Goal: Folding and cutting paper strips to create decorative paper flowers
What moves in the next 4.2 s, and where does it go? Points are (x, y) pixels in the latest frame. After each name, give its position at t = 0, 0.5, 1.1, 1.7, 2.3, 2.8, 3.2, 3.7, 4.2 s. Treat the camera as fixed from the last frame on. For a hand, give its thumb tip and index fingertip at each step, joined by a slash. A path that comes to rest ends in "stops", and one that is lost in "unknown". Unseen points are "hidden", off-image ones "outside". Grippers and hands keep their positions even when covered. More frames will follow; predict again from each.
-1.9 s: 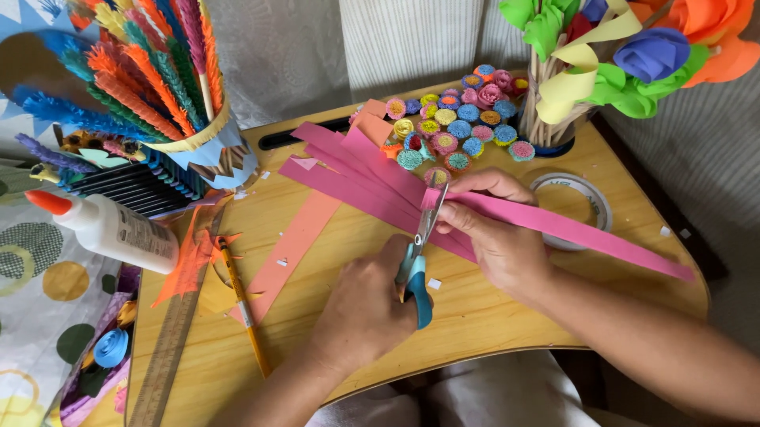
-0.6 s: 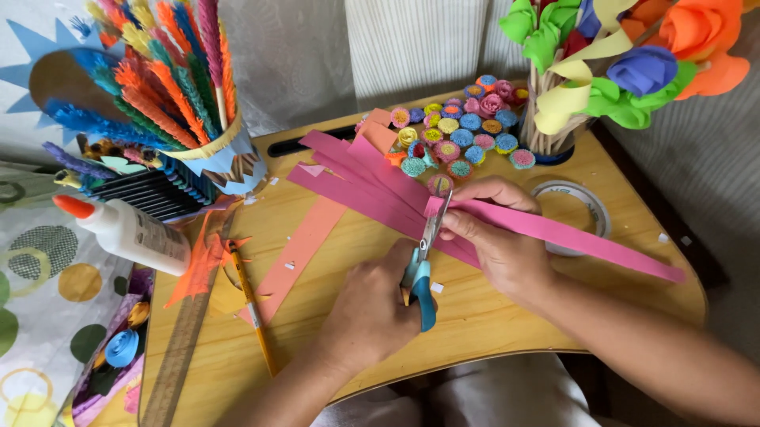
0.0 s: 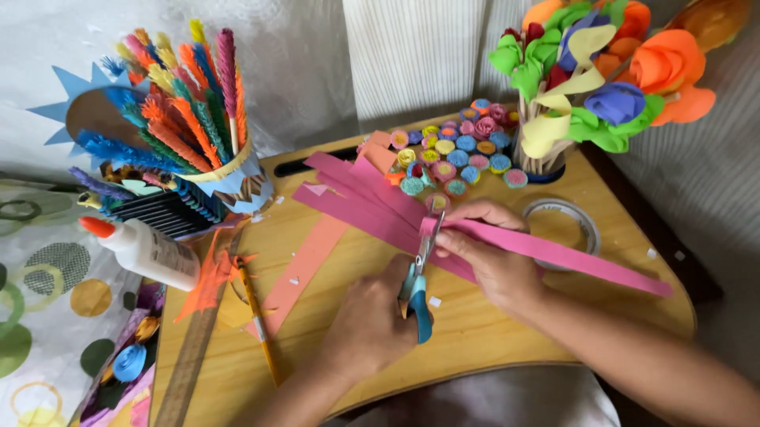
teal-handled scissors: (419, 267) (417, 263) (395, 256) (395, 257) (399, 258) stops
long pink paper strip: (546, 250) (547, 246) (525, 216) (506, 219) (509, 221) (512, 226) (511, 228) stops
left hand: (414, 310)/(412, 291) (433, 303)/(412, 287) (404, 306)/(397, 274) (390, 302)/(387, 278) (395, 304)/(398, 275) stops
right hand: (439, 239)/(447, 223) (437, 234)/(445, 219) (412, 220)/(426, 204) stops

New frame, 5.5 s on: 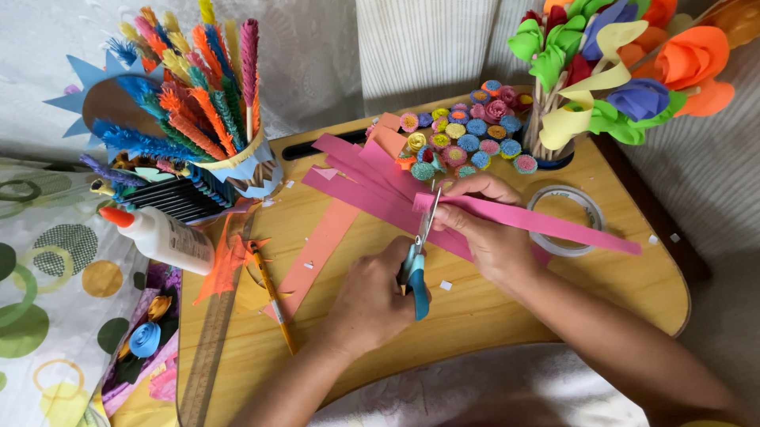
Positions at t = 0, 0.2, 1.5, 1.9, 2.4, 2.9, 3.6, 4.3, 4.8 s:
long pink paper strip: (528, 219) (541, 228) (534, 221) (534, 225) (545, 229) (558, 239) (542, 230) (564, 241) (564, 243)

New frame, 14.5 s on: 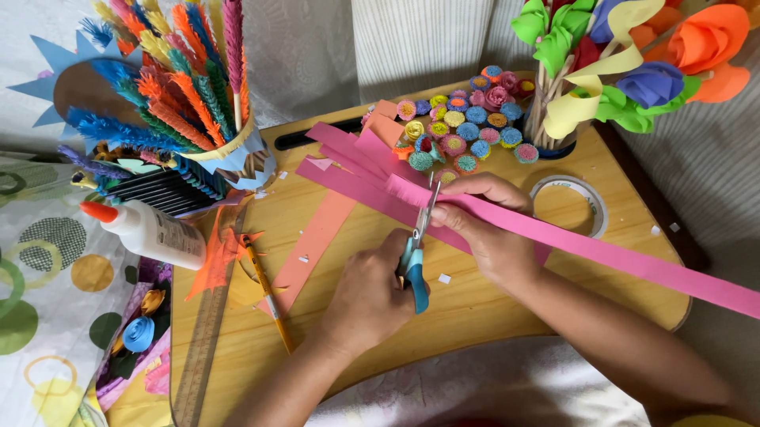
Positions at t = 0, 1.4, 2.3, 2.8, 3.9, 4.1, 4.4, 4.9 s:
left hand: (415, 286)/(419, 255) (411, 283)/(416, 258) (413, 285)/(416, 253) (404, 285)/(412, 258) (405, 285)/(411, 258) (410, 291)/(420, 259) (404, 285)/(405, 267) (404, 284)/(412, 262)

